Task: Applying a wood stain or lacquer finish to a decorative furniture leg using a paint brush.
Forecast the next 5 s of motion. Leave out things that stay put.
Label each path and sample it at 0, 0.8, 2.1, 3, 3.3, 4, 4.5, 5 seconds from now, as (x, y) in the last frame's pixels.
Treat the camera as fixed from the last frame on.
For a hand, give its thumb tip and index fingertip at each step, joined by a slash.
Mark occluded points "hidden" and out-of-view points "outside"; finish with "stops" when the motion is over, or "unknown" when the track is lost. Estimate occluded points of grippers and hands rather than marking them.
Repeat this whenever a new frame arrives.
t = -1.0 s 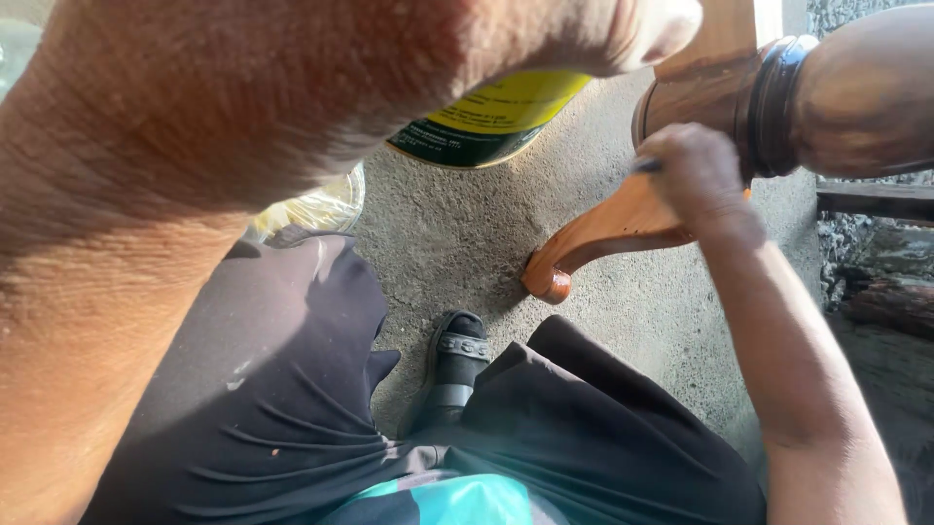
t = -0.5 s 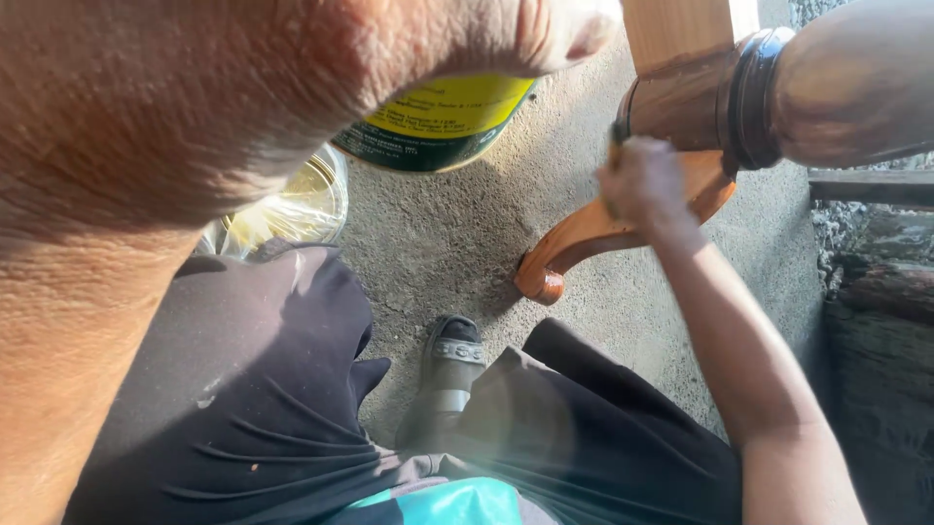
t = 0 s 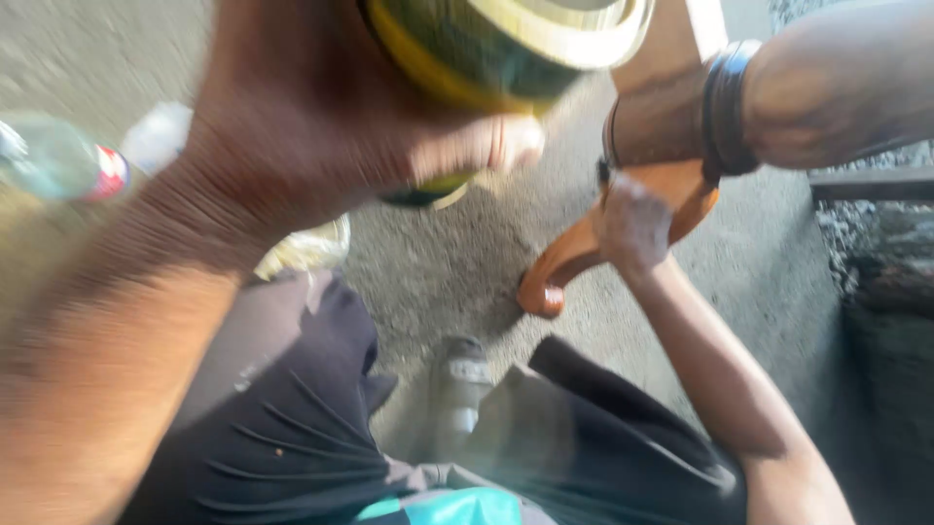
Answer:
open green and yellow lacquer can: hidden (622, 186) (635, 174) (610, 29) (579, 28) (534, 42) (539, 55) (551, 61)
paint brush with yellow and black handle: (604, 182) (650, 183) (807, 192) (571, 224) (583, 198) (570, 221) (714, 183) (636, 206)
right hand: (602, 199)/(617, 196) (597, 200)/(634, 170) (752, 184)/(760, 180) (559, 220)/(576, 225) (584, 197)/(575, 182) (562, 223)/(571, 238) (694, 184)/(705, 195) (639, 215)/(647, 230)

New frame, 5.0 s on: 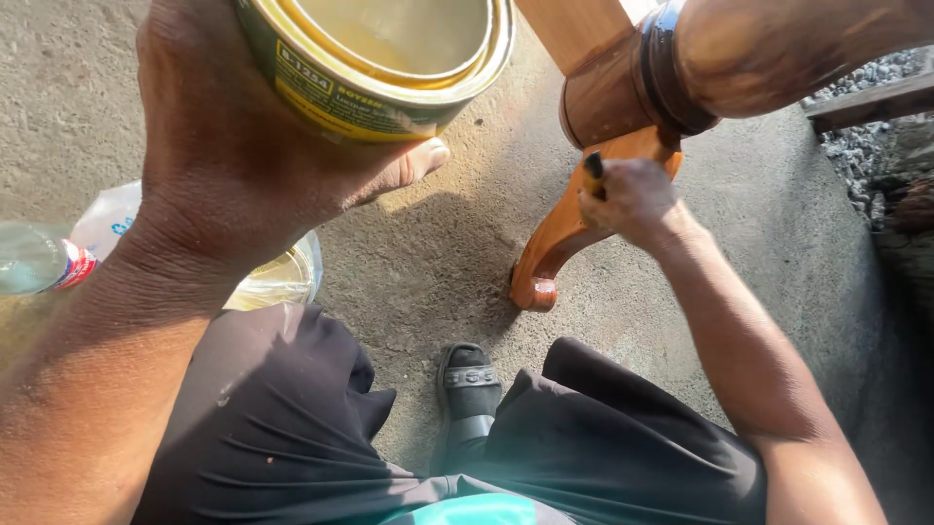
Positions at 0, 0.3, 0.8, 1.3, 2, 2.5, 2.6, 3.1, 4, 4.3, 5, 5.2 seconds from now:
open green and yellow lacquer can: (376, 61) (381, 59) (377, 57) (393, 56) (358, 66) (371, 91) (372, 92) (331, 92) (305, 121) (331, 130) (224, 63) (269, 51)
paint brush with yellow and black handle: (594, 179) (551, 219) (563, 202) (595, 126) (550, 138) (554, 154) (576, 127) (507, 125) (529, 228) (545, 224) (626, 83) (655, 100)
left hand: (416, 152)/(334, 22) (410, 159)/(343, 22) (422, 148)/(371, 24) (454, 152)/(386, 29) (401, 167)/(339, 58) (373, 195)/(321, 69) (374, 199)/(312, 74) (341, 201)/(256, 66) (298, 250)/(239, 134) (315, 244)/(238, 135) (350, 184)/(314, 57) (375, 180)/(352, 64)
right hand: (599, 187)/(610, 201) (557, 218)/(563, 222) (575, 188)/(587, 191) (592, 139)/(596, 127) (552, 153)/(561, 150) (547, 174)/(559, 177) (561, 146)/(575, 147) (530, 142)/(533, 140) (514, 192)/(526, 187) (534, 192)/(545, 182) (629, 108)/(647, 105) (637, 121)/(655, 117)

